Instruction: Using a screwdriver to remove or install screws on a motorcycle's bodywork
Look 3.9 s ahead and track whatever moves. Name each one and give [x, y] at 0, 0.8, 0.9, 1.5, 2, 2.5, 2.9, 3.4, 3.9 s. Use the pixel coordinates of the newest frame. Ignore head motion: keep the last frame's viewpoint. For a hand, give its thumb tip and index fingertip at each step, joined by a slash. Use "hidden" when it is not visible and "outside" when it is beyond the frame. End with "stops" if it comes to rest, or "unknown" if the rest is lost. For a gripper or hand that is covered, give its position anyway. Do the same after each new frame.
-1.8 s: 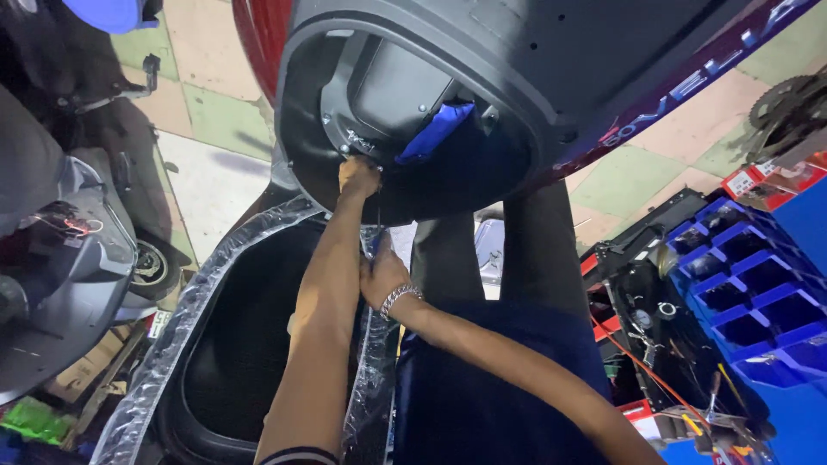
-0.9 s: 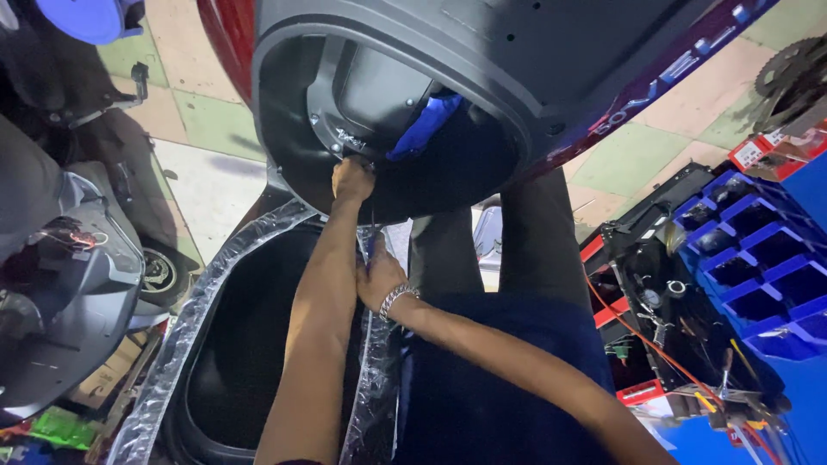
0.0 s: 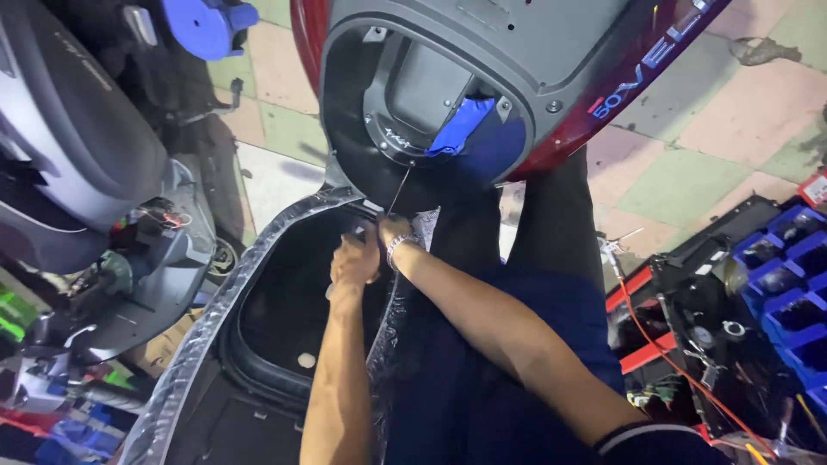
blue-handled screwdriver: [389, 211] [391, 221] [390, 225] [392, 231] [394, 232] [393, 227] [391, 225] [392, 224] [391, 217]
left hand: [371, 227]/[362, 244] [390, 236]/[381, 244] [392, 246]/[384, 242] [392, 256]/[384, 237] [397, 253]/[389, 240] [394, 246]/[382, 243] [372, 239]/[388, 244] [389, 249]/[383, 235] [388, 247]/[386, 250]
right hand: [375, 216]/[376, 227] [384, 214]/[384, 225] [383, 214]/[385, 219] [374, 221]/[382, 226] [378, 221]/[387, 228] [382, 218]/[387, 225] [387, 222]/[387, 224] [385, 216]/[387, 220] [391, 210]/[392, 214]

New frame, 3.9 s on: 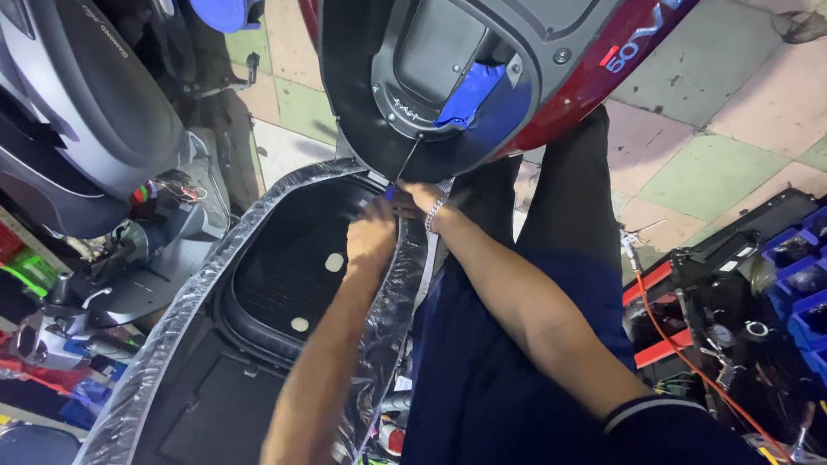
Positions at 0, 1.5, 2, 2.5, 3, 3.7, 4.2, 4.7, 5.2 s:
left hand: [386, 218]/[385, 221] [388, 210]/[388, 220] [387, 216]/[387, 219] [392, 217]/[387, 212] [399, 216]/[388, 207] [393, 200]/[370, 202] [387, 201]/[372, 210] [393, 197]/[395, 206] [399, 209]/[397, 213]
right hand: [393, 182]/[395, 188] [383, 190]/[386, 193] [382, 188]/[390, 191] [383, 189]/[387, 197] [387, 187]/[391, 195] [400, 178]/[397, 193] [405, 183]/[402, 195] [409, 183]/[408, 193] [399, 196]/[410, 201]

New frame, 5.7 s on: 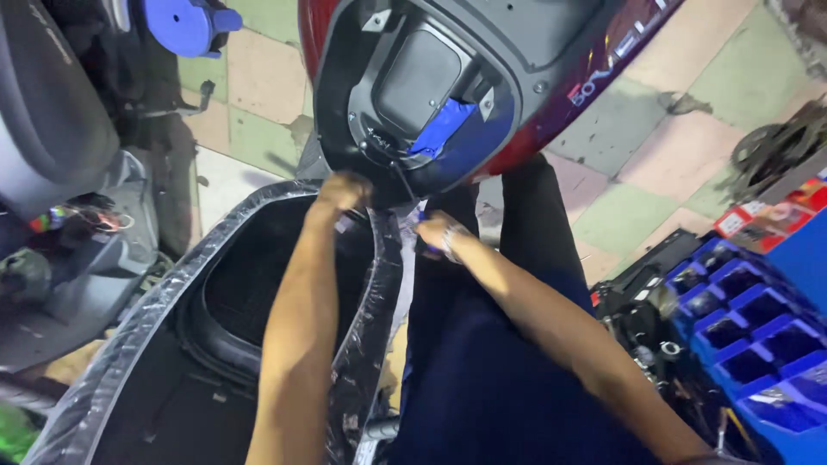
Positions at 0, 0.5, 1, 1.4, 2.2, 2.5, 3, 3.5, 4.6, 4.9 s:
blue-handled screwdriver: [417, 205] [460, 203] [482, 183] [502, 182] [525, 185] [501, 193] [484, 167] [485, 162] [512, 145] [515, 140]
left hand: [371, 188]/[370, 187] [376, 137]/[371, 142] [378, 135]/[371, 139] [416, 118]/[413, 115] [464, 105]/[473, 103] [487, 99]/[487, 111] [490, 109]/[492, 110] [486, 108]/[484, 117] [510, 107]/[509, 112] [508, 111]/[509, 111]
right hand: [409, 233]/[417, 231] [468, 236]/[477, 214] [489, 220]/[502, 199] [514, 212]/[527, 192] [546, 215]/[553, 200] [503, 231]/[516, 203] [474, 208]/[498, 178] [479, 199]/[492, 166] [473, 168]/[506, 154] [481, 161]/[533, 174]

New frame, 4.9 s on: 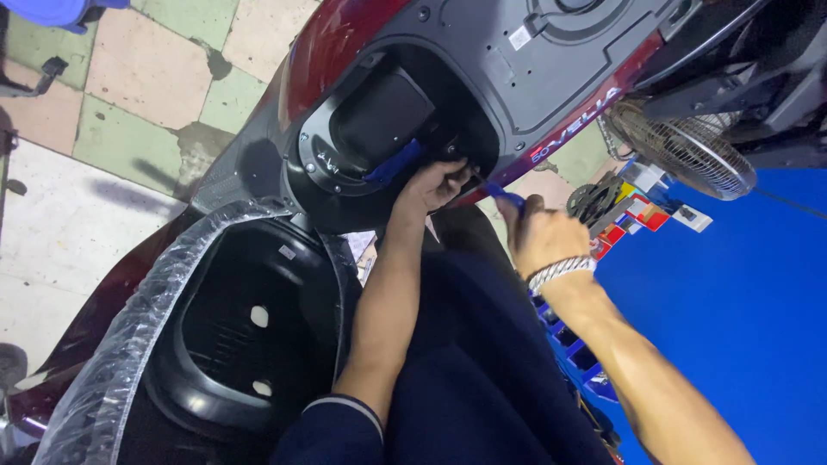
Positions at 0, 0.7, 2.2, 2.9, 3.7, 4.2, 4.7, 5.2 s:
blue-handled screwdriver: [491, 189] [488, 192] [500, 187] [496, 194] [499, 188] [496, 179] [458, 203] [467, 202]
left hand: [468, 162]/[466, 162] [473, 156]/[469, 161] [474, 159]/[472, 161] [432, 117]/[416, 108] [360, 135]/[345, 145] [333, 153]/[318, 156] [381, 124]/[385, 122] [392, 108]/[397, 115]
right hand: [497, 208]/[529, 219] [500, 224]/[507, 206] [502, 208]/[536, 208] [509, 225]/[512, 210] [518, 213]/[523, 200] [501, 206]/[523, 203] [470, 227]/[478, 229] [477, 230]/[486, 227]

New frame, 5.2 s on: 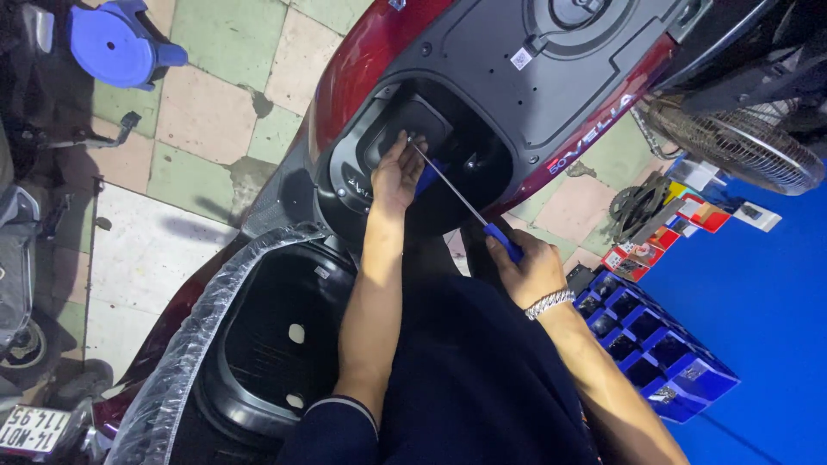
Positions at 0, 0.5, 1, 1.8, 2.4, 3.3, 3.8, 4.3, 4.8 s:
blue-handled screwdriver: [478, 217] [433, 189] [412, 167] [338, 188] [362, 142] [354, 143] [349, 160] [360, 154] [369, 142]
left hand: [405, 132]/[411, 137] [388, 108]/[400, 107] [389, 100]/[399, 104] [356, 167]/[335, 185] [387, 142]/[377, 139] [393, 133]/[387, 157] [378, 181]/[364, 179] [408, 166]/[392, 148] [404, 152]/[409, 152]
right hand: [489, 244]/[500, 241] [439, 206]/[449, 210] [397, 179]/[407, 186] [341, 142]/[346, 150] [360, 120]/[360, 128] [355, 122]/[353, 128] [348, 131]/[346, 138] [354, 122]/[352, 130] [352, 123]/[355, 135]

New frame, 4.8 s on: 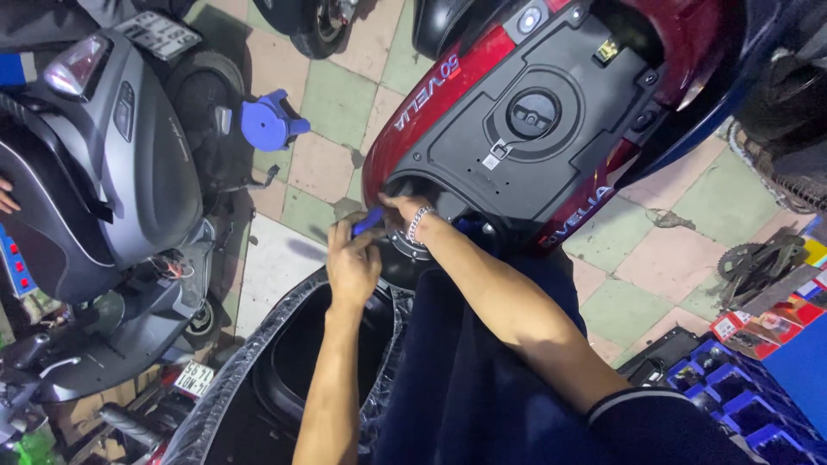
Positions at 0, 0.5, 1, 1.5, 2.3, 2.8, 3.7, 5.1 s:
blue-handled screwdriver: [373, 217] [378, 215] [371, 214] [369, 209] [380, 202] [440, 251] [470, 239] [534, 256]
left hand: [369, 236]/[377, 235] [372, 238]/[362, 219] [371, 219]/[365, 223] [373, 208]/[372, 219] [357, 203]/[367, 206] [449, 260]/[433, 254] [422, 234]/[423, 229] [426, 220]/[430, 222]
right hand: [378, 196]/[383, 203] [382, 192]/[386, 198] [408, 191]/[405, 208] [441, 213]/[443, 221] [447, 224]/[449, 228] [430, 225]/[432, 237] [479, 263]/[476, 253] [549, 283]/[544, 261]

